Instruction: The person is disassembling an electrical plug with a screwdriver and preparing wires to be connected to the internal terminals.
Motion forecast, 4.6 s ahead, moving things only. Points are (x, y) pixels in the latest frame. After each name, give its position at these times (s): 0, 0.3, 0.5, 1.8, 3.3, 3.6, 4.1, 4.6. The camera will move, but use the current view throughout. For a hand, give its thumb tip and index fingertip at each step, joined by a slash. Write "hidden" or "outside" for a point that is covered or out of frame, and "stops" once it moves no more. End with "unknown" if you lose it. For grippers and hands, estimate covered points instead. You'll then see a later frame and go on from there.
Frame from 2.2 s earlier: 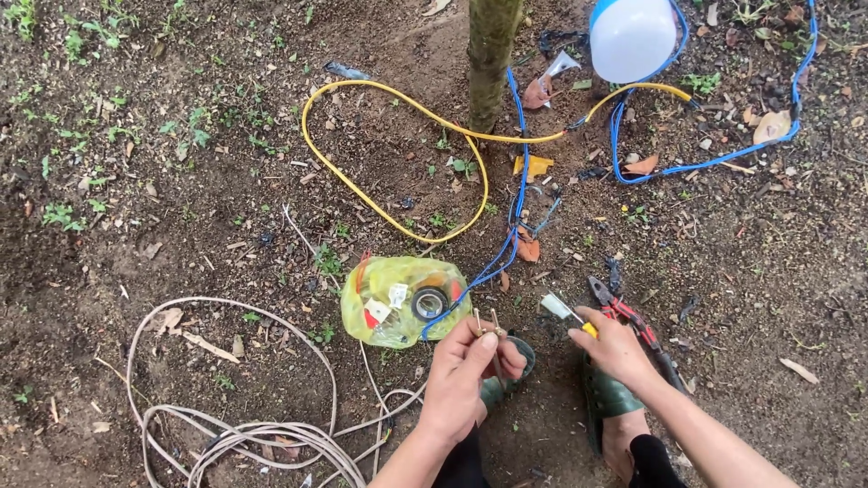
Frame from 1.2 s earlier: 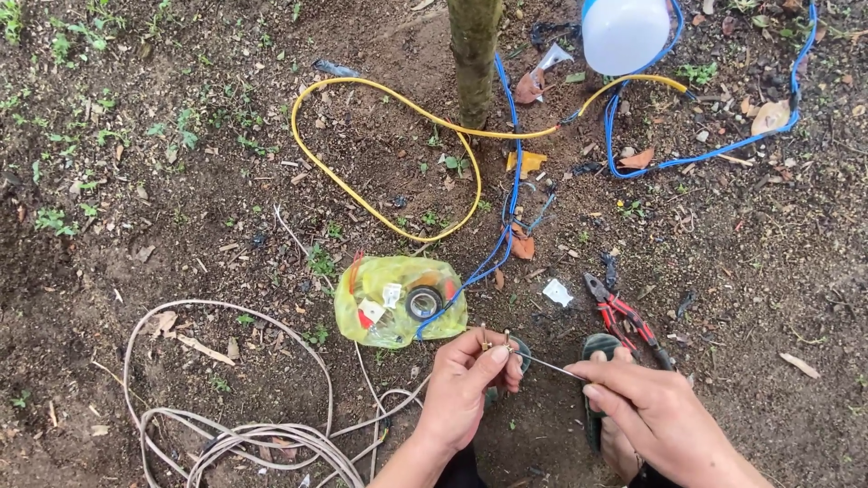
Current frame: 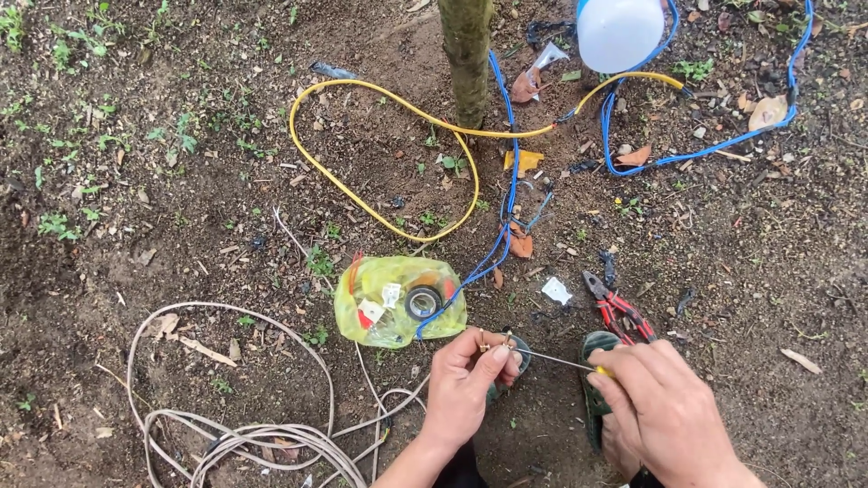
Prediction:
yellow-handled screwdriver: (593, 369) (592, 369) (592, 368) (607, 376) (571, 387) (576, 386) (575, 392) (560, 378)
brass plug pin: (510, 340) (508, 339) (511, 340) (392, 315) hidden hidden hidden hidden
brass plug pin: (483, 342) (481, 339) (484, 337) hidden (493, 358) (498, 359) stops
left hand: (503, 351)/(509, 354) (504, 348)/(508, 354) (504, 347)/(508, 354) (393, 318)/(402, 317) (482, 355)/(493, 346) (487, 360)/(491, 352) (496, 365)/(501, 361) (500, 364)/(504, 361)
right hand: (596, 379)/(597, 362) (592, 385)/(596, 357) (596, 379)/(598, 355) (606, 390)/(603, 372) (571, 396)/(572, 387) (574, 398)/(573, 387) (577, 404)/(571, 393) (582, 382)/(572, 371)

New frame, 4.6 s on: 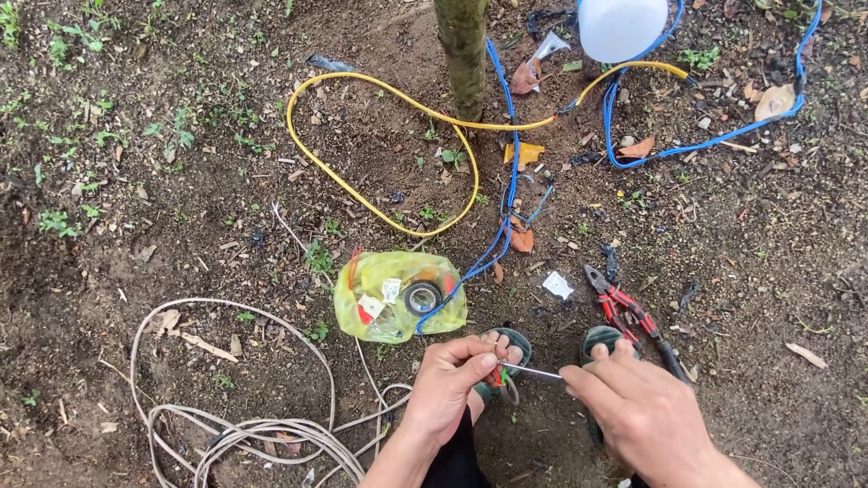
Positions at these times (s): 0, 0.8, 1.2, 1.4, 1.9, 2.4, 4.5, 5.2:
yellow-handled screwdriver: (557, 377) (579, 377) (579, 376) (578, 375) (606, 387) (588, 375) (590, 431) (646, 445)
coiled beige cable: (267, 427) (266, 429) (265, 429) (263, 430) (264, 429) (264, 431) (244, 472) (256, 435)
brass plug pin: (499, 362) (501, 361) (501, 361) (502, 363) (520, 372) (543, 381) (533, 433) (579, 439)
left hand: (497, 363)/(501, 360) (496, 359)/(491, 359) (495, 357)/(492, 356) (497, 361)/(492, 359) (517, 371)/(514, 369) (537, 391)/(539, 389) outside (373, 484)/(348, 458)
right hand: (580, 381)/(569, 369) (578, 386)/(592, 373) (579, 386)/(586, 365) (587, 383)/(589, 366) (567, 387)/(558, 361) (551, 382)/(545, 387) (550, 431)/(546, 426) (598, 436)/(590, 431)

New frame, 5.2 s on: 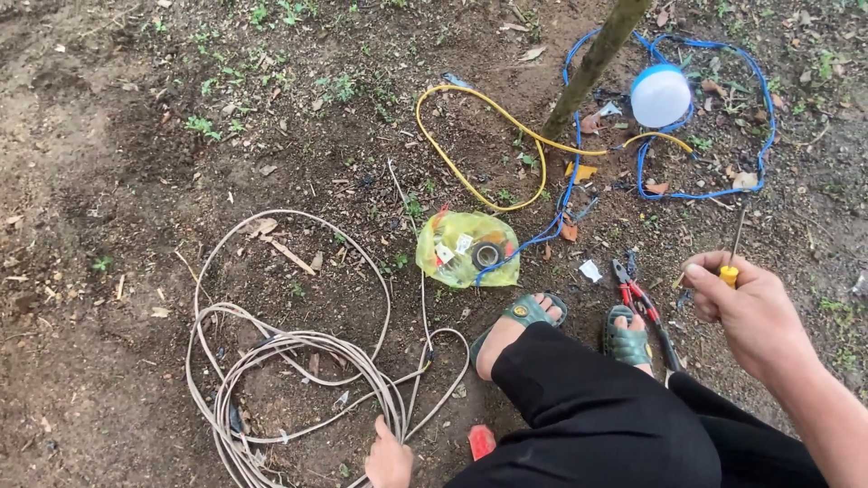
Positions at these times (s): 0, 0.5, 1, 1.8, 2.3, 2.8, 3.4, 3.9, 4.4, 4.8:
yellow-handled screwdriver: (730, 268) (730, 272) (700, 277) (598, 302) (595, 287) (631, 271) (753, 235) (666, 271) (708, 250) (704, 249)
coiled beige cable: (305, 369) (295, 364) (284, 360) (358, 214) stops
yellow cable: (467, 182) (467, 182) (467, 182) (467, 182) (467, 182) (466, 187) (510, 138) (556, 107) stops
brass plug pin: (679, 281) (682, 283) (661, 290) hidden hidden hidden (722, 236) (698, 247) (673, 258) (672, 258)
right hand: (695, 272)/(688, 274) (695, 276)/(688, 278) (674, 283)/(661, 287) (582, 304)/(580, 307) (578, 291)/(575, 293) (611, 273)/(607, 274) (732, 227)/(726, 230) (642, 274)/(640, 272) (683, 249)/(677, 250) (684, 246)/(675, 250)

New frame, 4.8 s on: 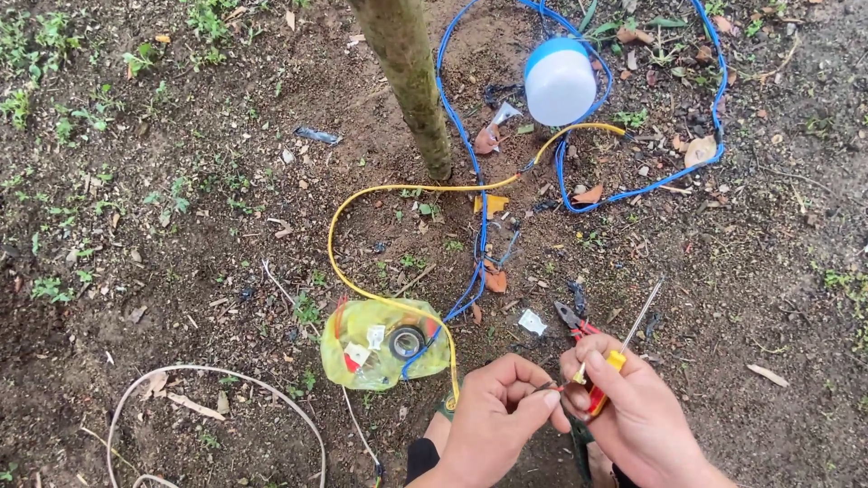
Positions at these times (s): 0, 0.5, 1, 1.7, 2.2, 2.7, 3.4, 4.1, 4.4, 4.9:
yellow-handled screwdriver: (618, 355) (613, 355) (628, 387) (594, 433) (604, 394) (598, 367) (593, 345) (605, 344) (588, 355) (588, 366)
brass plug pin: (579, 374) (573, 376) (570, 383) hidden hidden hidden hidden (575, 355) (561, 359) (556, 364)
left hand: (549, 402)/(550, 394) (546, 399)/(551, 395) (541, 393)/(546, 392) (548, 408)/(556, 412) (546, 405)/(546, 398) (543, 392)/(545, 387) (527, 376)/(531, 376) (537, 378)/(540, 378) (551, 374)/(552, 357) (535, 375)/(540, 371)
right hand: (592, 353)/(583, 359) (584, 356)/(578, 361) (583, 393)/(579, 370) (578, 420)/(566, 397) (576, 402)/(576, 402) (574, 372)/(578, 389) (576, 351)/(565, 338) (586, 354)/(567, 332) (575, 361)/(549, 333) (561, 376)/(552, 361)

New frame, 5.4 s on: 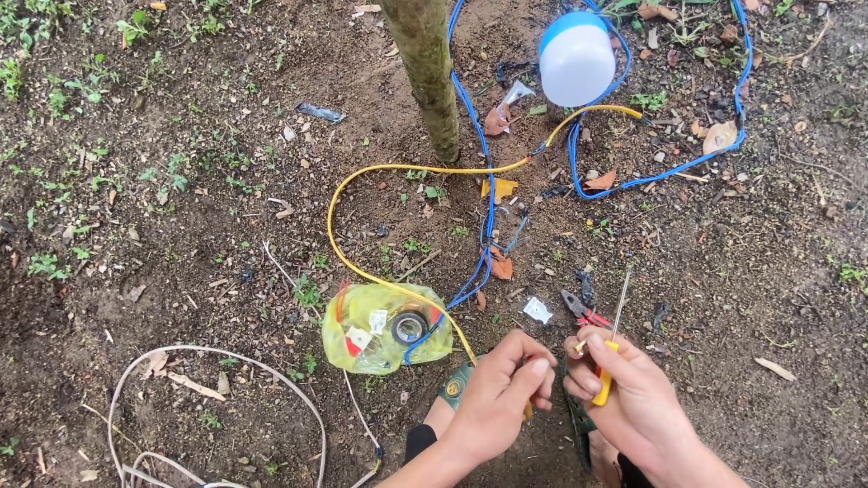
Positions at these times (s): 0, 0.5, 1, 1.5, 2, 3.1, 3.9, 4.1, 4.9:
yellow-handled screwdriver: (612, 344) (613, 344) (604, 352) (623, 361) (617, 377) (619, 384) (620, 383) (620, 393) (623, 386)
brass plug pin: (582, 346) (591, 351) (579, 363) (575, 374) stops
left hand: (540, 365)/(549, 365) (540, 368)/(558, 345) (551, 380)/(565, 357) (561, 380)/(569, 373) stops
right hand: (596, 341)/(582, 338) (599, 341)/(582, 337) (590, 349)/(574, 359) (588, 361)/(586, 368) (583, 382)/(578, 391) (582, 390)/(576, 379) (579, 389)/(577, 382) (577, 389)/(578, 381) (580, 388)/(579, 375)

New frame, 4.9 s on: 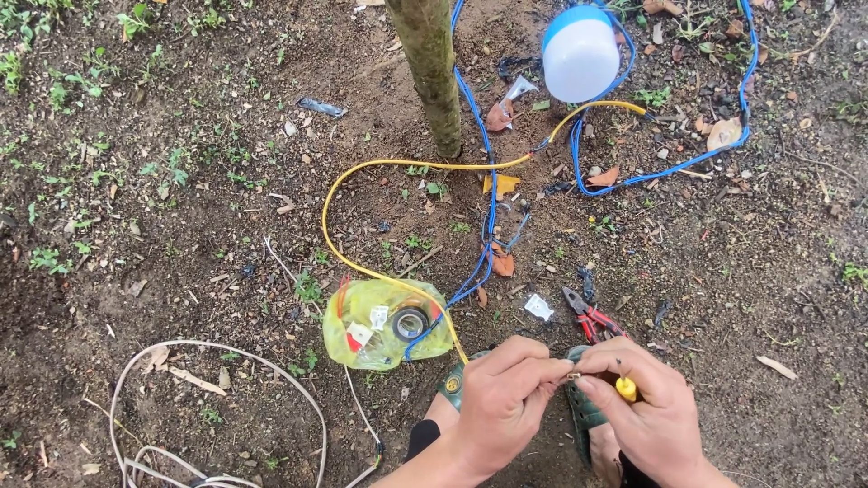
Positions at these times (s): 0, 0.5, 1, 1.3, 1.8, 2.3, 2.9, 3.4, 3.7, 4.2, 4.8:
yellow-handled screwdriver: (625, 385) (626, 384) (627, 383) (628, 389) (630, 390) (603, 359) (641, 350) (641, 365) (642, 371) (639, 379) (625, 396)
brass plug pin: (574, 377) (574, 378) (574, 379) (573, 381) (576, 382) (575, 378) (595, 357) (583, 359) (582, 363) (578, 365) (573, 369)
left hand: (559, 374)/(567, 368) (561, 377)/(567, 370) (561, 378)/(568, 373) (563, 379)/(568, 372) (564, 380)/(568, 374) (569, 382)/(569, 373) (541, 358)/(558, 324) (550, 375)/(554, 341) (555, 378)/(555, 349) (555, 378)/(554, 359) (553, 377)/(555, 360)
right hand: (582, 387)/(581, 373) (582, 389)/(581, 378) (583, 389)/(582, 380) (579, 396)/(584, 387) (581, 396)/(584, 384) (578, 374)/(563, 367) (604, 362)/(598, 352) (599, 365)/(596, 365) (601, 368)/(597, 362) (602, 371)/(598, 361) (600, 377)/(594, 364)

